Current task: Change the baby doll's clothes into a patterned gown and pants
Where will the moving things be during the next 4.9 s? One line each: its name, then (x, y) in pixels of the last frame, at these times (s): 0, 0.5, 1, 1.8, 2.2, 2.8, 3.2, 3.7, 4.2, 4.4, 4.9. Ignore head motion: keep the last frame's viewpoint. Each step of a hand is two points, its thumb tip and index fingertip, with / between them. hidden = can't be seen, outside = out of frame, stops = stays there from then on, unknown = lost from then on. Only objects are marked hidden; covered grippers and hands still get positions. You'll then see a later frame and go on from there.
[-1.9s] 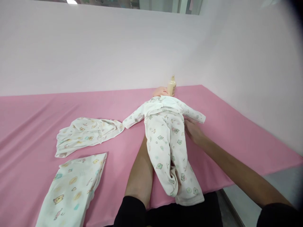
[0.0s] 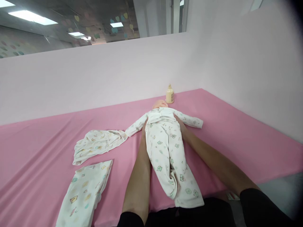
white patterned baby pants: (168, 156) (169, 157) (169, 158) (169, 158) (169, 158) (170, 160) (170, 157) (173, 164) (168, 151) (167, 151) (172, 164)

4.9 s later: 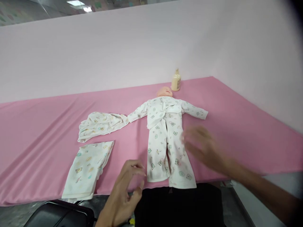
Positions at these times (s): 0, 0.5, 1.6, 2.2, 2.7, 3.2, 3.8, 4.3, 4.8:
left hand: (140, 177)/(145, 173) (159, 132)/(155, 120) (152, 111)/(146, 116) (154, 122)/(151, 125) (146, 126)/(148, 121) (149, 125)/(147, 121) (142, 131)/(145, 130) (142, 130)/(144, 128) (144, 131)/(146, 128)
right hand: (185, 140)/(182, 140) (180, 115)/(181, 104) (179, 107)/(180, 99) (182, 116)/(185, 118) (184, 118)/(185, 120) (181, 120)/(181, 117) (182, 124)/(189, 128) (188, 121)/(198, 124) (187, 126)/(191, 128)

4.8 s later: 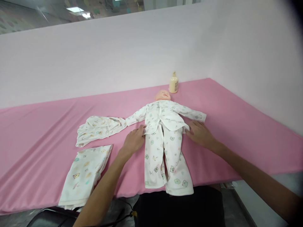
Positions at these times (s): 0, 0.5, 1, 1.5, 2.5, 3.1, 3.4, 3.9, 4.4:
white patterned baby shirt: (163, 114) (163, 115) (164, 120) (166, 121) (166, 118) (166, 119) (164, 119) stops
left hand: (142, 135)/(144, 131) (158, 133)/(157, 136) (155, 113)/(155, 117) (157, 110)/(160, 112) (159, 103)/(162, 102) (158, 102)/(161, 103) (158, 104)/(160, 102) (157, 104)/(160, 104) (160, 110)/(162, 110)
right hand: (185, 129)/(189, 131) (173, 132)/(174, 139) (160, 103)/(163, 103) (159, 104)/(159, 103) (164, 101)/(165, 104) (168, 100)/(169, 103) (161, 106)/(164, 106) (162, 107)/(163, 106) (164, 106)/(167, 106)

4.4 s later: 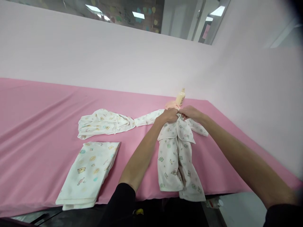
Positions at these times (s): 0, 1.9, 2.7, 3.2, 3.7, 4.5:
baby doll: (176, 126) (176, 126) (176, 126) (176, 126) (176, 126) (171, 122)
white patterned baby shirt: (177, 128) (175, 127) (177, 128) (192, 122) (191, 126) (152, 125)
left hand: (174, 117)/(176, 117) (172, 117)/(174, 114) (175, 120)/(172, 118) (157, 114)/(156, 114) (158, 114)/(155, 110) (151, 108)/(149, 107)

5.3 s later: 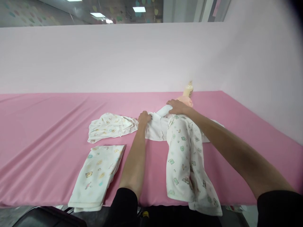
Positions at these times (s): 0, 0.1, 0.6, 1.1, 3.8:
white patterned baby shirt: (157, 128) (157, 127) (156, 127) (156, 128) (206, 127)
left hand: (150, 115)/(149, 115) (152, 113)/(151, 115) (152, 107)/(152, 111) (148, 111)/(148, 114) (171, 114)/(171, 115)
right hand: (170, 112)/(166, 105) (170, 112)/(166, 105) (163, 116)/(162, 110) (159, 117)/(157, 112) (219, 125)/(219, 128)

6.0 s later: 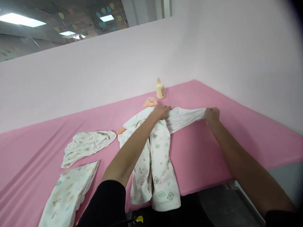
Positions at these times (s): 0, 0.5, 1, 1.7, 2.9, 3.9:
white patterned baby shirt: hidden (180, 124) (182, 122) (185, 123) (187, 123) (189, 125)
left hand: (166, 116)/(171, 110) (175, 117)/(178, 114) (175, 114)/(176, 111) (173, 115)/(174, 111) (185, 113)/(182, 114) (182, 115)/(183, 111)

